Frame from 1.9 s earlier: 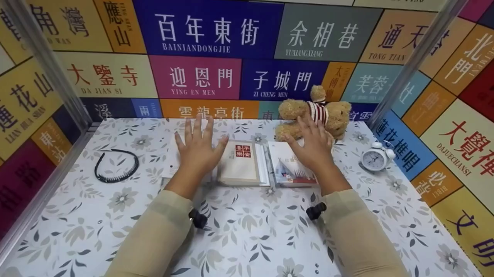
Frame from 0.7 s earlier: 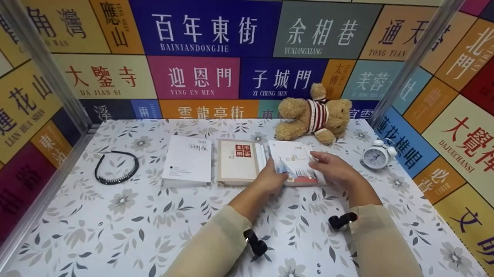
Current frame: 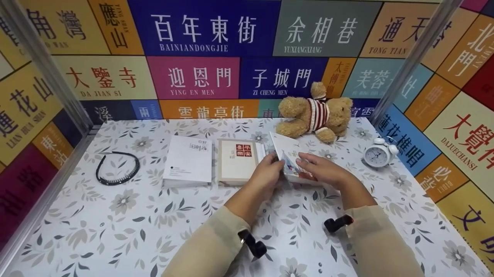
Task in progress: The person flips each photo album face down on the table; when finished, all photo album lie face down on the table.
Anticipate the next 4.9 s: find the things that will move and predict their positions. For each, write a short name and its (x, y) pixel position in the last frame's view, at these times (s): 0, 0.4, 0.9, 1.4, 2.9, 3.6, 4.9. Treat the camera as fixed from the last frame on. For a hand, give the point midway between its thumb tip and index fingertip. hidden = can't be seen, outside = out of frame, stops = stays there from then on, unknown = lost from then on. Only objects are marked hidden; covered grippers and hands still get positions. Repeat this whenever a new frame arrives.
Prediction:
left hand: (287, 153) (281, 143) (293, 148) (286, 153) (268, 141) (215, 129) (224, 143)
right hand: (302, 154) (294, 150) (306, 137) (314, 137) (319, 142) (271, 139) (256, 153)

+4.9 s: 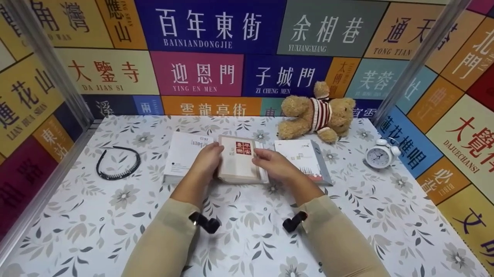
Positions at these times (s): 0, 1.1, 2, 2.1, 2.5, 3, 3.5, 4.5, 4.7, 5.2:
beige photo album with red seal design: (239, 158) (244, 151) (248, 150) (248, 150) (249, 152) (247, 157) (245, 158) stops
left hand: (226, 141) (244, 138) (243, 142) (242, 143) (239, 143) (234, 146) (235, 144) (180, 126) (168, 125) (173, 141)
right hand: (258, 151) (258, 139) (264, 137) (266, 137) (272, 138) (273, 141) (271, 140) (221, 135) (213, 136) (209, 146)

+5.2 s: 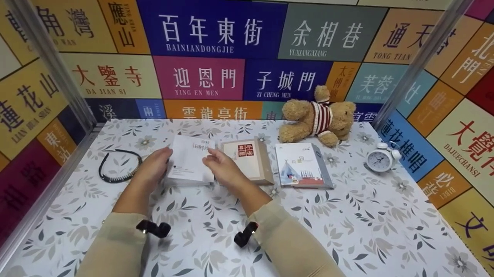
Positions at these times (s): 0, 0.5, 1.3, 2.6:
white photo album with black lettering: (191, 160) (187, 160) (189, 155) (201, 153)
left hand: (175, 145) (173, 148) (171, 137) (191, 150)

